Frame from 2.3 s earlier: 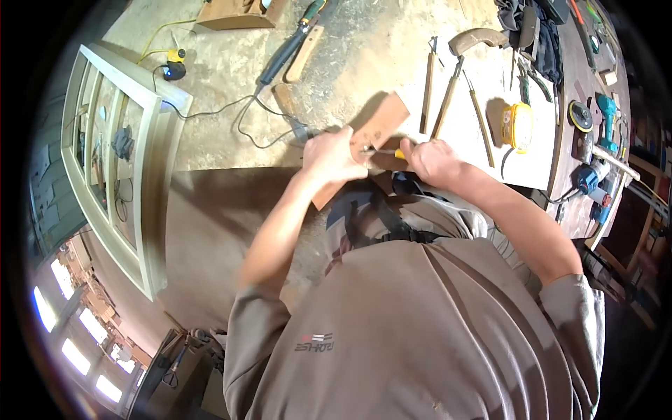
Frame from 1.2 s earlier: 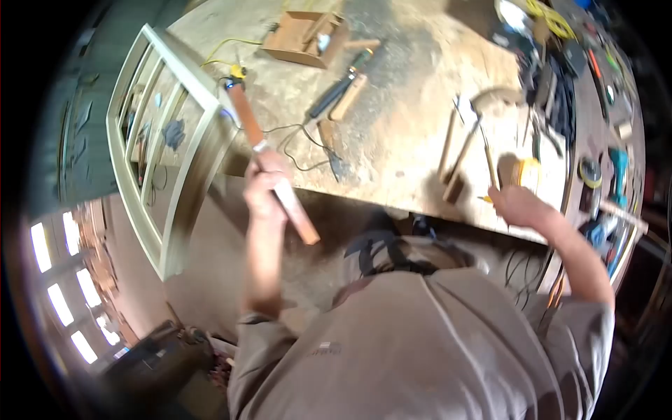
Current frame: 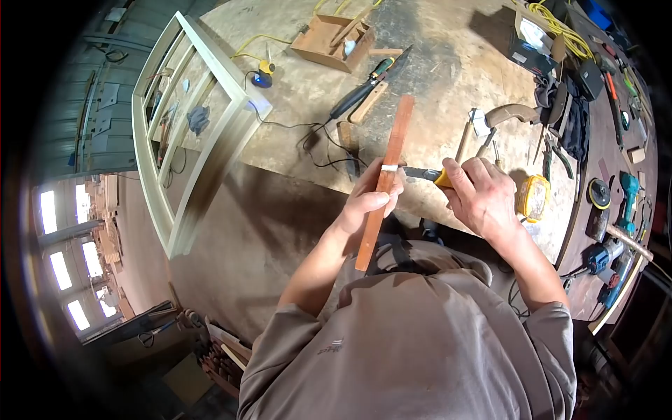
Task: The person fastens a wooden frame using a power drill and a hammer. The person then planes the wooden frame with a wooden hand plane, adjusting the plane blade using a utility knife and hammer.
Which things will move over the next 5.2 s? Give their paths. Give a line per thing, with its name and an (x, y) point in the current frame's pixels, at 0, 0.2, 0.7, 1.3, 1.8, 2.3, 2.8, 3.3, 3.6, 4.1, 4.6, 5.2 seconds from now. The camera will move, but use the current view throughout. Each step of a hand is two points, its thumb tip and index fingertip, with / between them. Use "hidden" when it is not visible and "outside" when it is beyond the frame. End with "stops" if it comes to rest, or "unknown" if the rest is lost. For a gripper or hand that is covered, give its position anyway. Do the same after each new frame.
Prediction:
wooden hand plane: (385, 182) (390, 182) (392, 188) (278, 251) (181, 278) (172, 289) (144, 289) (134, 267) (132, 236) (126, 176) (126, 138) (119, 137)
yellow utility knife: (439, 176) (440, 178) (437, 186) (405, 153) (438, 121) (438, 121) (438, 121) (438, 121) hidden hidden hidden hidden
claw hammer with orange handle: hidden hidden hidden hidden (162, 138) (162, 138) (162, 138) (162, 138) (162, 138) (156, 134) (132, 140) (152, 129)
left hand: (385, 193)/(405, 161) (391, 202)/(404, 161) (391, 209)/(408, 169) (276, 255)/(286, 238) (189, 276)/(182, 275) (163, 288)/(158, 294) (136, 278)/(132, 280) (131, 264)/(130, 261) (130, 235)/(131, 231) (122, 177)/(125, 175) (123, 138)/(125, 136) (117, 136)/(120, 129)
right hand: (449, 185)/(447, 161) (454, 186)/(448, 164) (442, 194)/(449, 179) (397, 160)/(402, 151) (232, 260)/(209, 236) (179, 286)/(168, 278) (150, 274)/(143, 271) (142, 261)/(135, 256) (130, 192)/(132, 189) (152, 140)/(153, 140) (123, 152)/(125, 151) (136, 140)/(138, 141)

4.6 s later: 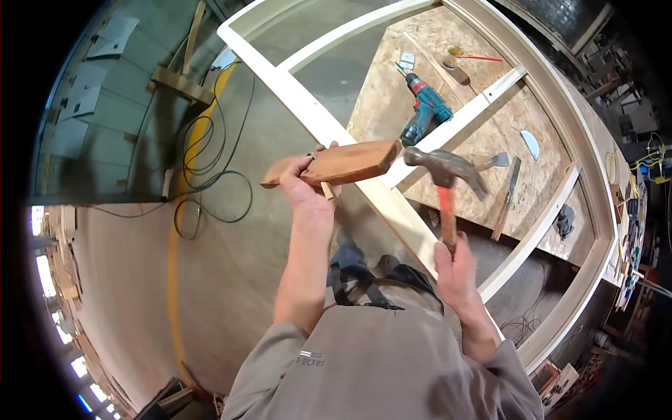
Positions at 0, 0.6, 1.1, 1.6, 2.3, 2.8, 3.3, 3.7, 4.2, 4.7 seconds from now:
wooden hand plane: (334, 165) (343, 151) (363, 181) (410, 150) (373, 157) (380, 166) (381, 168) (381, 168) (379, 168) (358, 146)
claw hammer with orange handle: (447, 205) (472, 188) (483, 188) (483, 201) stops
left hand: (307, 156)/(313, 149) (343, 141)/(335, 111) (388, 174)/(383, 155) (396, 176)/(370, 138) (349, 139)/(348, 134) (355, 143)/(355, 140) (358, 149)/(359, 146) (361, 148)/(358, 147) (355, 144)/(357, 141) (336, 124)/(335, 122)
right hand: (435, 246)/(444, 244) (468, 213)/(472, 217) (474, 209)/(485, 189) (419, 192)/(419, 162) (402, 200)/(387, 173) (413, 209)/(398, 194) (414, 205)/(402, 194) (409, 203)/(401, 189) (410, 206)/(400, 193) (386, 176)/(378, 165)

